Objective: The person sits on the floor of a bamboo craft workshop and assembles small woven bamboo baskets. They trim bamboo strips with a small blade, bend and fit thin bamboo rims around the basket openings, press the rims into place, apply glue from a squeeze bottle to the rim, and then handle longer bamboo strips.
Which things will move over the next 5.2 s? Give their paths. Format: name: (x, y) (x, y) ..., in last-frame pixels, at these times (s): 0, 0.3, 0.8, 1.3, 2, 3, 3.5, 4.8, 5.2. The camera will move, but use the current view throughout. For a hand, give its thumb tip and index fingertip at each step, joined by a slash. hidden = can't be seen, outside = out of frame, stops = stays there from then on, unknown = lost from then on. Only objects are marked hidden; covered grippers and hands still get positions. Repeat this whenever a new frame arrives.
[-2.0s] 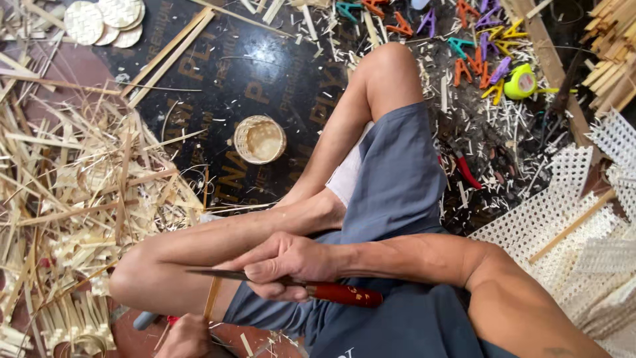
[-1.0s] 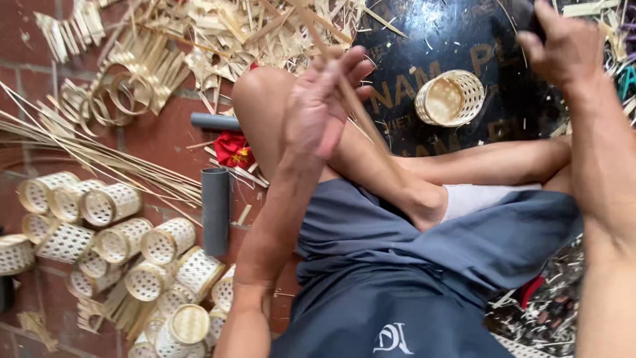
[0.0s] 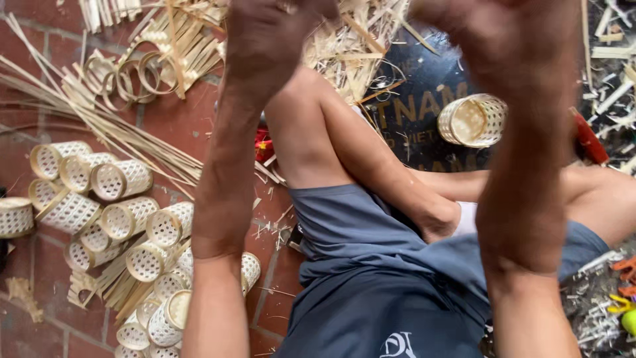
thin bamboo rim strip: (432, 73) (453, 74) (497, 116) (584, 225) (482, 262) (484, 229) (431, 335) (484, 275) (424, 159)
long gray plastic pipe: (248, 126) (248, 126) outside (532, 114) (473, 201) (515, 218) (430, 356) (498, 276) (425, 116)
left hand: (319, 16)/(332, 1) (253, 93)/(262, 88) (190, 45)/(182, 21) (467, 144)/(477, 137) (418, 187)/(441, 205) (474, 197)/(477, 190) (425, 320)/(426, 316) (462, 264)/(463, 280) (398, 142)/(402, 125)
right hand: outside/(449, 6) (546, 69)/(547, 72) (591, 162)/(569, 158) outside/(634, 291) (610, 355)/(586, 330) (517, 280)/(511, 273) (496, 343)/(489, 334) (514, 291)/(527, 265) (420, 173)/(445, 146)

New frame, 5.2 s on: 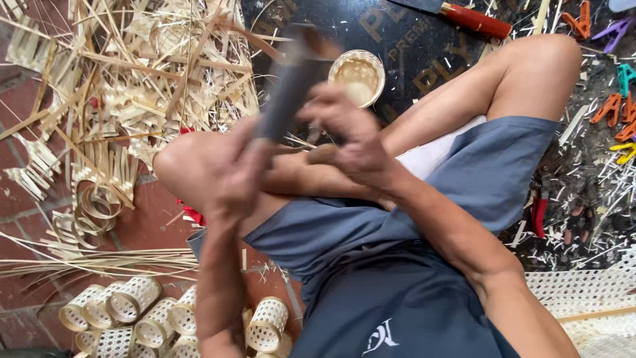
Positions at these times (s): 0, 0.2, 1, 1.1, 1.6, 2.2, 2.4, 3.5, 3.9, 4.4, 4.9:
thin bamboo rim strip: (301, 143) (248, 104) (396, 166) (405, 183) (416, 182) (427, 181) (370, 159) (378, 162) (382, 164) (382, 173) (310, 187)
long gray plastic pipe: (281, 104) (173, 102) (203, 106) stops
dark metal pliers: hidden hidden hidden (607, 242) (567, 232) (471, 208) (466, 212) (444, 234) (441, 235) (439, 242) (420, 208)
left hand: (274, 142)/(273, 123) (163, 140)/(167, 127) (357, 153)/(373, 162) (375, 183)/(381, 209) (364, 191)/(374, 188) (422, 183)/(433, 174) (426, 188)/(433, 183) (424, 206)/(417, 205) (412, 211)/(403, 212) (393, 221)/(391, 221) (247, 144)/(257, 121)
right hand: (308, 157)/(310, 121) (264, 144)/(264, 137) (365, 205)/(362, 191) (463, 194)/(466, 186) (547, 239)/(570, 229) (474, 233)/(470, 202) (472, 231)/(470, 218) (452, 274)/(457, 272) (461, 278)/(457, 268) (466, 279)/(458, 278) (438, 221)/(435, 214)

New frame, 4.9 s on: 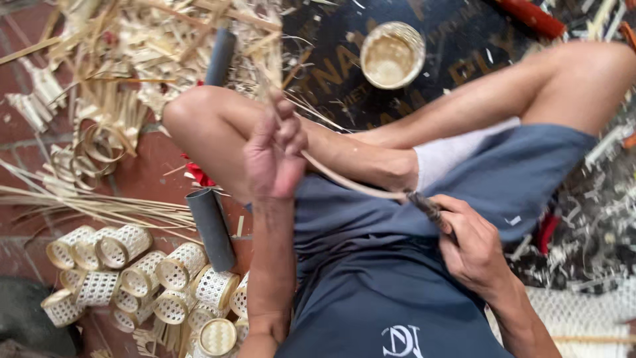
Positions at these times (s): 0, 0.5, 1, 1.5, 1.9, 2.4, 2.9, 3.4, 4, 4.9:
thin bamboo rim strip: (323, 171) (399, 153) (333, 143) (337, 152) (337, 153) (304, 143) (453, 175) (555, 186) (521, 184) (434, 110)
dark metal pliers: (433, 212) (447, 187) (445, 200) (426, 205) (421, 213) (598, 257) (551, 270) stops
small woven bamboo basket: (393, 55) (393, 55) (393, 55) (393, 55) (393, 55) (393, 55) (393, 55) (393, 55) (406, 95) (416, 89)
left hand: (264, 114)/(278, 92) (389, 167)/(394, 143) (398, 179)/(402, 171) (382, 186)/(388, 180) (387, 192)/(386, 190) (229, 151)/(253, 154) (327, 117)/(349, 132) (376, 48)/(383, 37) (388, 79)/(389, 75) (394, 158)/(400, 147)
right hand: (447, 228)/(447, 221) (444, 210)/(450, 190) (453, 228)/(440, 212) (428, 239)/(423, 229) (431, 252)/(430, 244) (576, 275)/(582, 271) (545, 189)/(524, 167) outside outside/(631, 216) (479, 147)/(475, 139)

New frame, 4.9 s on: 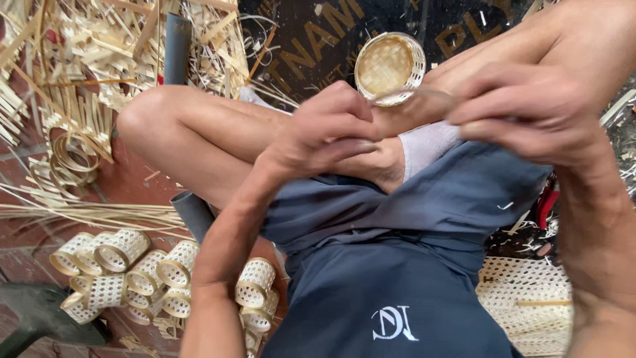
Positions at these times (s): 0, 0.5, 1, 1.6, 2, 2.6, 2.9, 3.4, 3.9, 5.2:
thin bamboo rim strip: (412, 92) (389, 35) (392, 39) (386, 37) (385, 39) (392, 29) (395, 46) (399, 71) (393, 63) (375, 37)
small woven bamboo basket: (390, 69) (388, 67) (389, 68) (385, 63) (384, 65) (389, 65) (396, 65) (391, 80) (390, 80) (373, 71)
left hand: (371, 151)/(376, 138) (379, 116)/(386, 100) (389, 96)/(386, 96) (378, 108)/(377, 87) (372, 109)/(379, 101) (378, 46)/(378, 26) (379, 33)/(378, 27) (374, 70)/(372, 63) (375, 58)/(366, 50) (356, 47)/(354, 46)
right hand: (465, 130)/(462, 120) (423, 108)/(414, 93) (424, 116)/(412, 98) (391, 96)/(397, 92) (390, 101)/(401, 91) (416, 38)/(424, 39) (421, 28)/(434, 33) (409, 81)/(425, 63) (402, 76)/(414, 68) (391, 42)/(397, 47)

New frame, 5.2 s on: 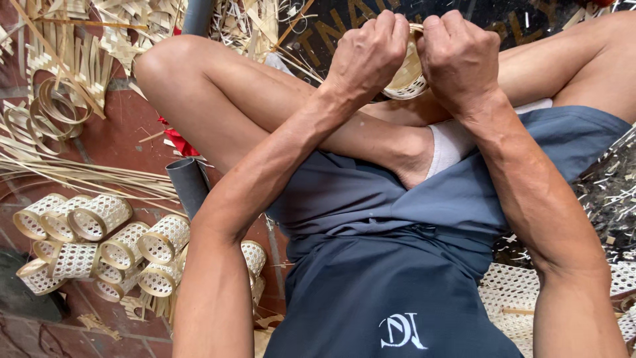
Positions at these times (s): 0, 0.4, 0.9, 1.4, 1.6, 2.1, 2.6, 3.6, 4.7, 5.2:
thin bamboo rim strip: (415, 28) (417, 30) (402, 25) (411, 27) (412, 27) (412, 28) (410, 38) (415, 42) (402, 125) (404, 150)
small woven bamboo basket: (407, 64) (408, 64) (403, 59) (407, 64) (407, 63) (408, 64) (406, 70) (404, 75) (402, 151) (402, 167)
left hand: (393, 36)/(392, 34) (390, 32)/(390, 30) (389, 55)/(372, 45) (386, 32)/(384, 33) (386, 31)/(384, 32) (384, 31)/(383, 29) (388, 60)/(373, 46) (363, 68)/(383, 45) (376, 204)/(382, 187) (364, 215)/(361, 209)
right hand: (431, 37)/(437, 42) (428, 38)/(432, 32) (428, 35)/(427, 30) (432, 35)/(426, 24) (426, 34)/(425, 24) (425, 38)/(428, 33) (442, 46)/(440, 41) (431, 61)/(430, 43) (435, 193)/(416, 180) (440, 212)/(429, 205)

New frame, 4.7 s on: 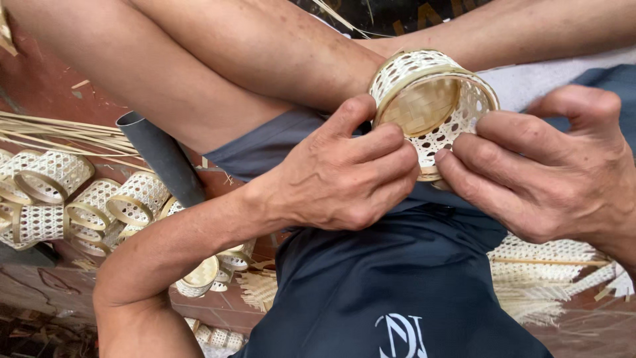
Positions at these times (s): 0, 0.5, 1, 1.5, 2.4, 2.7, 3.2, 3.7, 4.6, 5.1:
thin bamboo rim strip: (435, 74) (430, 114) (419, 128) (438, 111) outside outside outside outside outside outside
small woven bamboo basket: (431, 113) (425, 138) (415, 145) (415, 149) (410, 43) outside outside outside outside outside
left hand: (389, 186)/(399, 164) (374, 201)/(370, 196) (362, 211)/(372, 201) (383, 192)/(407, 162) (454, 118)/outside outside outside outside outside outside
right hand: (468, 172)/(445, 155) (468, 194)/(457, 187) (437, 201)/(456, 191) (431, 212)/(416, 197) (484, 53)/(503, 27) outside outside outside outside outside

